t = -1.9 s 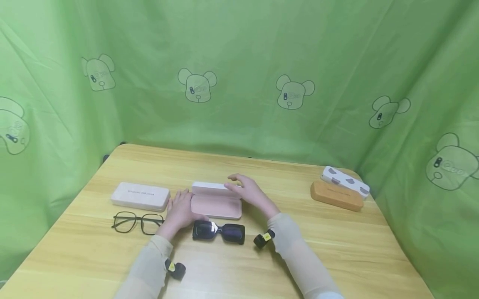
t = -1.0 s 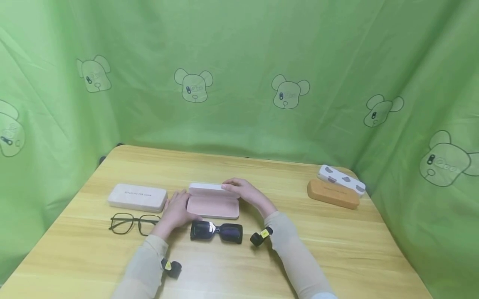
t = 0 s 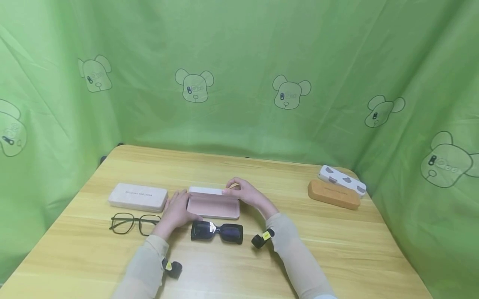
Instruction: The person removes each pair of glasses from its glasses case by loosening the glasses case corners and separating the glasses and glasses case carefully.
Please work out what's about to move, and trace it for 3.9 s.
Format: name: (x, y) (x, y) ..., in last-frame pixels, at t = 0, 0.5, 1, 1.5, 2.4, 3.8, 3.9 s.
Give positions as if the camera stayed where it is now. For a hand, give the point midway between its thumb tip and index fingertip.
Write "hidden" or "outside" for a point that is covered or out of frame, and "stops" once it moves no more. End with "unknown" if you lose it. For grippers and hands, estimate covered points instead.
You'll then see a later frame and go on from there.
right hand: (237, 189) (237, 193) (235, 199) (233, 200) (231, 202) (234, 199) (235, 199)

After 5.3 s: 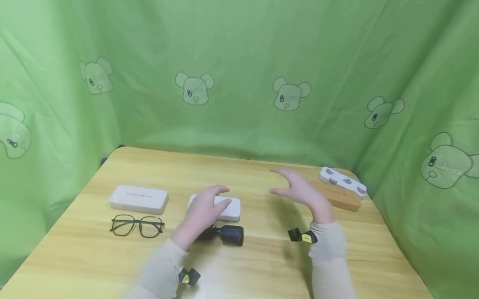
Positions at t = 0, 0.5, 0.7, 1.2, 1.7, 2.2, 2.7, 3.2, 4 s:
left hand: (242, 193) (264, 184) (271, 183) (293, 182) (312, 181) (319, 180) (319, 182) (320, 185) (321, 189)
right hand: (281, 179) (311, 176) (321, 176) (345, 185) (351, 191) stops

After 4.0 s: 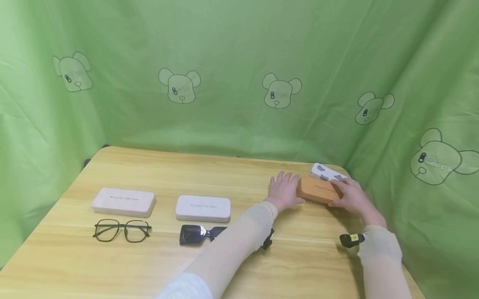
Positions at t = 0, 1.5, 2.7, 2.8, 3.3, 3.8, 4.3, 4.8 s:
orange glasses case: (323, 192) (311, 201) (291, 212) (289, 213) (281, 216) stops
left hand: (312, 187) (304, 194) (285, 205) (282, 206) (275, 210) (273, 212) (271, 211) unknown
right hand: (340, 191) (326, 197) (307, 207) (305, 208) (297, 212) stops

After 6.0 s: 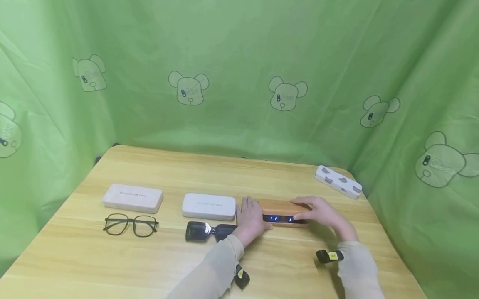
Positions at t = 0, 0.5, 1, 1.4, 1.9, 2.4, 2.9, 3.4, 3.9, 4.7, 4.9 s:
right hand: (303, 208) (304, 206) (304, 201) (305, 195) (306, 192) (311, 190) (304, 201) (295, 208) stops

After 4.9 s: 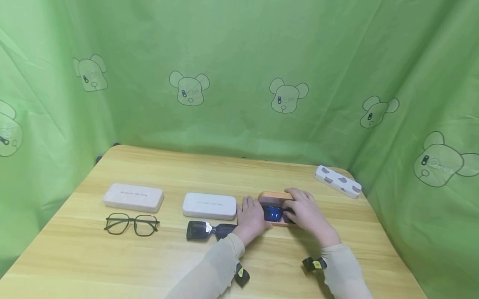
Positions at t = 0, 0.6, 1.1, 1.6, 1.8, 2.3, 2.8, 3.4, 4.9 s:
blue-lens sunglasses: (284, 214) (284, 214) (285, 214) (289, 211) (291, 210) (293, 213) (295, 219) (294, 228) (290, 241)
right hand: (295, 211) (296, 210) (297, 209) (301, 207) (303, 207) (305, 210) (307, 216) (307, 223) (302, 238)

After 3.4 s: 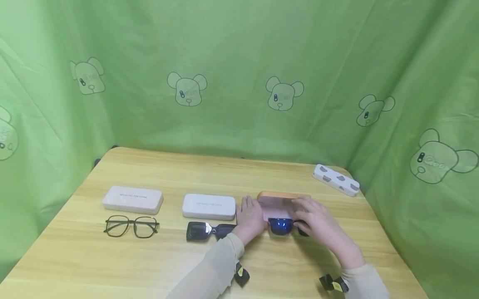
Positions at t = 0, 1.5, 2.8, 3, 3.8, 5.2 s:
blue-lens sunglasses: (293, 226) (289, 240) stops
right hand: (306, 222) (301, 236) (298, 225) (298, 220) (300, 208) (297, 188)

